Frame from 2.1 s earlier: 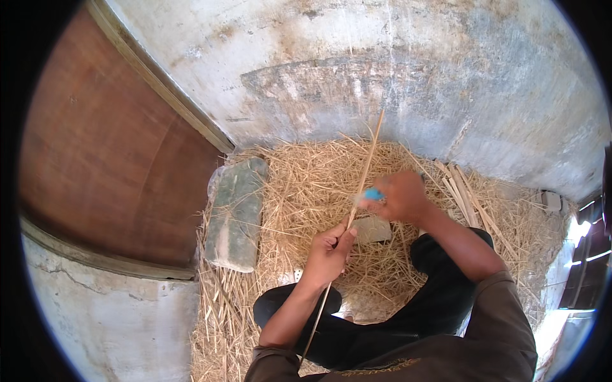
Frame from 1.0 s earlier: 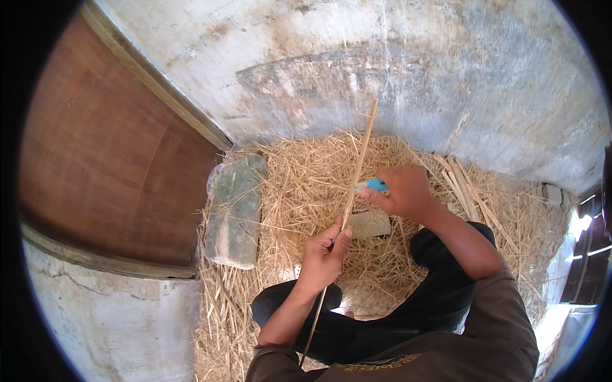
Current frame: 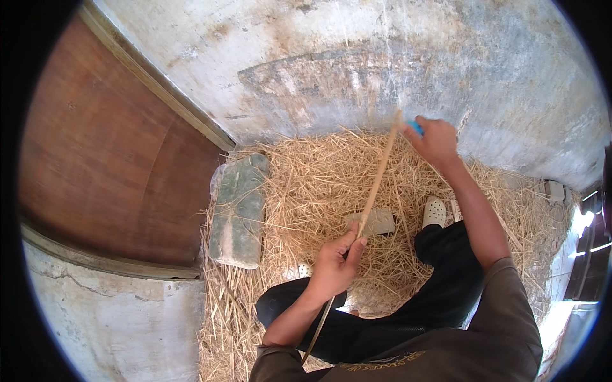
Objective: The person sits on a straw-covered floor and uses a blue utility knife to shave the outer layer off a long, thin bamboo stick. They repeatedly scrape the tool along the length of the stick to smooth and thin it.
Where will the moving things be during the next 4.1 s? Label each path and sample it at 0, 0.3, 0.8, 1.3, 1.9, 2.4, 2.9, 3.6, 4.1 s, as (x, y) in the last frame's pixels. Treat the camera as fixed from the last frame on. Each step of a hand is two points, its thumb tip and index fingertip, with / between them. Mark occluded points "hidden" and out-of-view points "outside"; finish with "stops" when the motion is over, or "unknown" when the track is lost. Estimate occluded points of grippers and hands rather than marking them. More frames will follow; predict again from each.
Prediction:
long thin bamboo stick: (361, 230) (353, 221) (351, 220) (352, 217) (361, 229) (353, 219) (352, 220) (361, 230) (347, 224)
blue utility knife: (415, 127) (443, 130) (376, 202) (380, 181) (400, 140) (394, 191) (378, 195) (399, 152) (427, 145)
left hand: (363, 243)/(364, 223) (354, 234)/(363, 224) (350, 226)/(361, 225) (351, 227)/(362, 218) (362, 239)/(373, 232) (349, 232)/(362, 226) (356, 232)/(363, 223) (364, 245)/(369, 228) (346, 237)/(356, 225)
right hand: (401, 128)/(420, 136) (425, 122)/(440, 140) (360, 216)/(389, 205) (364, 196)/(390, 181) (384, 143)/(411, 146) (377, 206)/(404, 194) (360, 211)/(387, 196) (381, 160)/(407, 155) (405, 146)/(428, 156)

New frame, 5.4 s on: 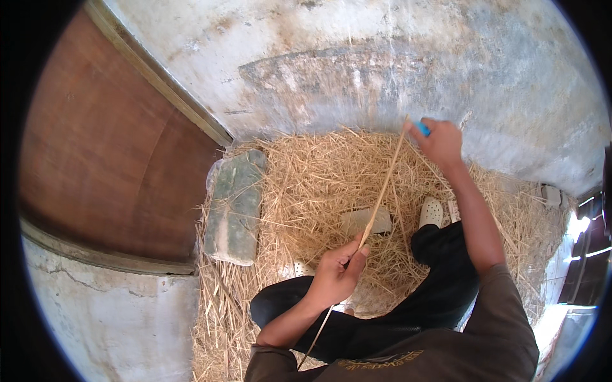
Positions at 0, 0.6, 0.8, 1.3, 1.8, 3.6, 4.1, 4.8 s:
long thin bamboo stick: (365, 237) (352, 223) (352, 223) (359, 232) (374, 241) (365, 236) (360, 231) (361, 238)
blue utility knife: (423, 129) (379, 204) (378, 206) (388, 178) (445, 115) (401, 164) (386, 183) (405, 151)
left hand: (366, 251)/(371, 231) (349, 232)/(365, 227) (351, 233)/(365, 229) (358, 244)/(370, 237) (368, 251)/(383, 251) (360, 247)/(367, 266) (358, 241)/(365, 260) (359, 252)/(364, 272)
right hand: (404, 126)/(428, 141) (363, 217)/(393, 207) (361, 220)/(391, 207) (369, 193)/(399, 185) (428, 108)/(446, 132) (375, 178)/(404, 175) (367, 204)/(397, 182) (384, 164)/(414, 151)

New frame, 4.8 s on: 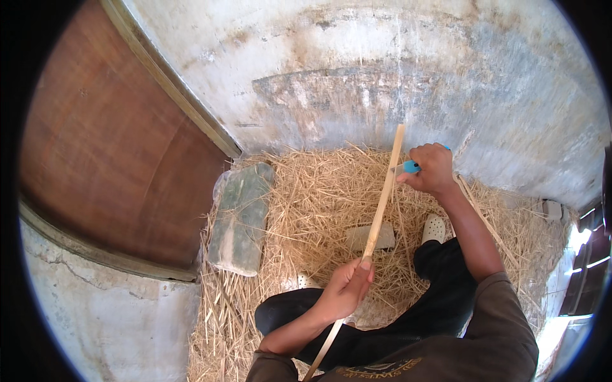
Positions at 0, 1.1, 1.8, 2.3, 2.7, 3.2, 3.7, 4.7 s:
long thin bamboo stick: (369, 248) (352, 233) (357, 235) (359, 234) (365, 239) (371, 246) (365, 244) (372, 248)
blue utility knife: (411, 167) (420, 158) (385, 199) (383, 204) (386, 204) (402, 180) (391, 208) (416, 152)
left hand: (366, 261)/(370, 281) (348, 239)/(355, 258) (351, 245)/(354, 266) (354, 245)/(356, 266) (362, 249)/(363, 268) (367, 255)/(367, 275) (360, 254)/(359, 274) (370, 261)/(367, 283)
right hand: (391, 179)/(420, 167) (404, 159)/(420, 168) (368, 211)/(394, 204) (366, 217)/(389, 206) (371, 209)/(396, 203) (386, 187)/(408, 186) (377, 210)/(402, 204) (398, 156)/(416, 162)

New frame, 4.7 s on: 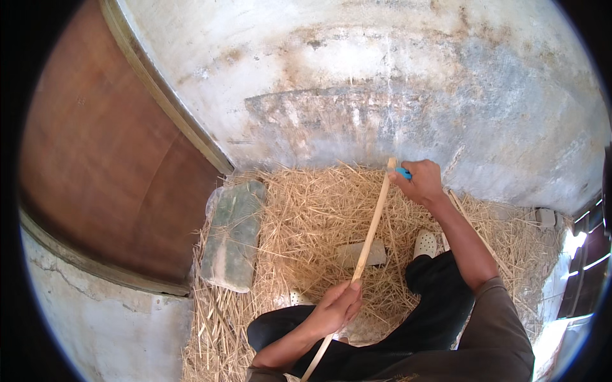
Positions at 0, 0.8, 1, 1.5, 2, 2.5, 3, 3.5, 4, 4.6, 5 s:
long thin bamboo stick: (360, 268) (358, 271) (370, 281) (344, 260) (360, 263) (361, 267) (371, 281) (345, 267) (347, 270) (381, 284) (347, 266)
blue utility knife: (404, 173) (404, 182) (426, 152) (395, 208) (388, 204) (393, 197) (445, 151) (375, 234) (376, 236) (443, 149) (373, 240)
left hand: (357, 281)/(355, 302) (358, 285)/(355, 304) (364, 299)/(362, 315) (346, 272)/(352, 257) (360, 281)/(353, 255) (364, 292)/(355, 263) (367, 303)/(365, 275) (348, 284)/(343, 256) (351, 286)/(346, 258) (370, 303)/(372, 275) (350, 278)/(344, 252)
right hand: (386, 178)/(404, 182) (385, 189)/(410, 184) (406, 150)/(425, 164) (380, 217)/(401, 214) (366, 222)/(397, 213) (374, 209)/(402, 199) (430, 139)/(441, 165) (357, 253)/(389, 234) (356, 251)/(387, 236) (426, 142)/(440, 163) (357, 255)/(386, 242)

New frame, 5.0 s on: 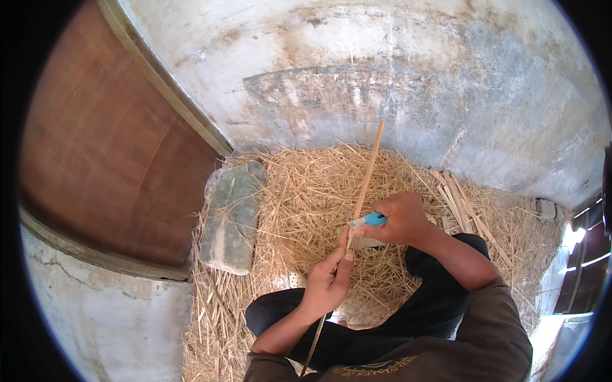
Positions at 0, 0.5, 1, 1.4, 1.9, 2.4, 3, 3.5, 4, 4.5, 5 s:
long thin bamboo stick: (348, 245) (349, 250) (346, 250) (347, 248) (359, 259) (353, 244) (350, 252) (353, 251) (364, 257) (348, 247) (352, 248)
blue utility knife: (375, 219) (383, 194) (367, 231) (372, 220) (404, 170) (390, 211) (382, 196) (381, 203) (424, 143) (373, 223) (374, 220)
left hand: (351, 258)/(345, 231) (349, 264)/(345, 235) (349, 261)/(347, 237) (350, 262)/(347, 238) (356, 276)/(356, 252) (352, 258)/(357, 237) (353, 264)/(351, 239) (354, 266)/(353, 242) (362, 277)/(363, 252) (346, 256)/(356, 238) (352, 261)/(358, 240)
right hand: (358, 234)/(388, 221) (364, 202)/(393, 201) (352, 247)/(380, 235) (355, 236)/(383, 220) (385, 172)/(409, 178) (371, 220)/(398, 212) (364, 212)/(395, 202) (363, 217)/(394, 206) (408, 140)/(431, 155) (354, 239)/(385, 223) (356, 234)/(386, 222)

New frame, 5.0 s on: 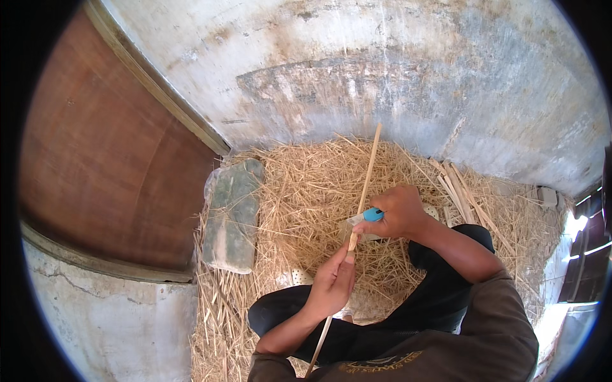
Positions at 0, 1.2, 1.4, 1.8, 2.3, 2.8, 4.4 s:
long thin bamboo stick: (352, 244) (349, 248) (344, 241) (340, 239) (348, 241) (354, 246) (355, 246)
blue utility knife: (373, 214) (424, 125) (385, 177) (365, 217) (377, 183) (391, 165) (388, 172)
left hand: (352, 258)/(358, 235) (348, 258)/(358, 242) (341, 245)/(355, 229) (344, 248)/(347, 228) (349, 259)/(347, 237) (355, 263)/(355, 241) (356, 263)/(362, 244)
right hand: (355, 230)/(385, 216) (408, 118)/(426, 139) (376, 187)/(389, 180) (353, 230)/(379, 218) (362, 192)/(389, 190) (375, 172)/(401, 171) (368, 183)/(399, 176)

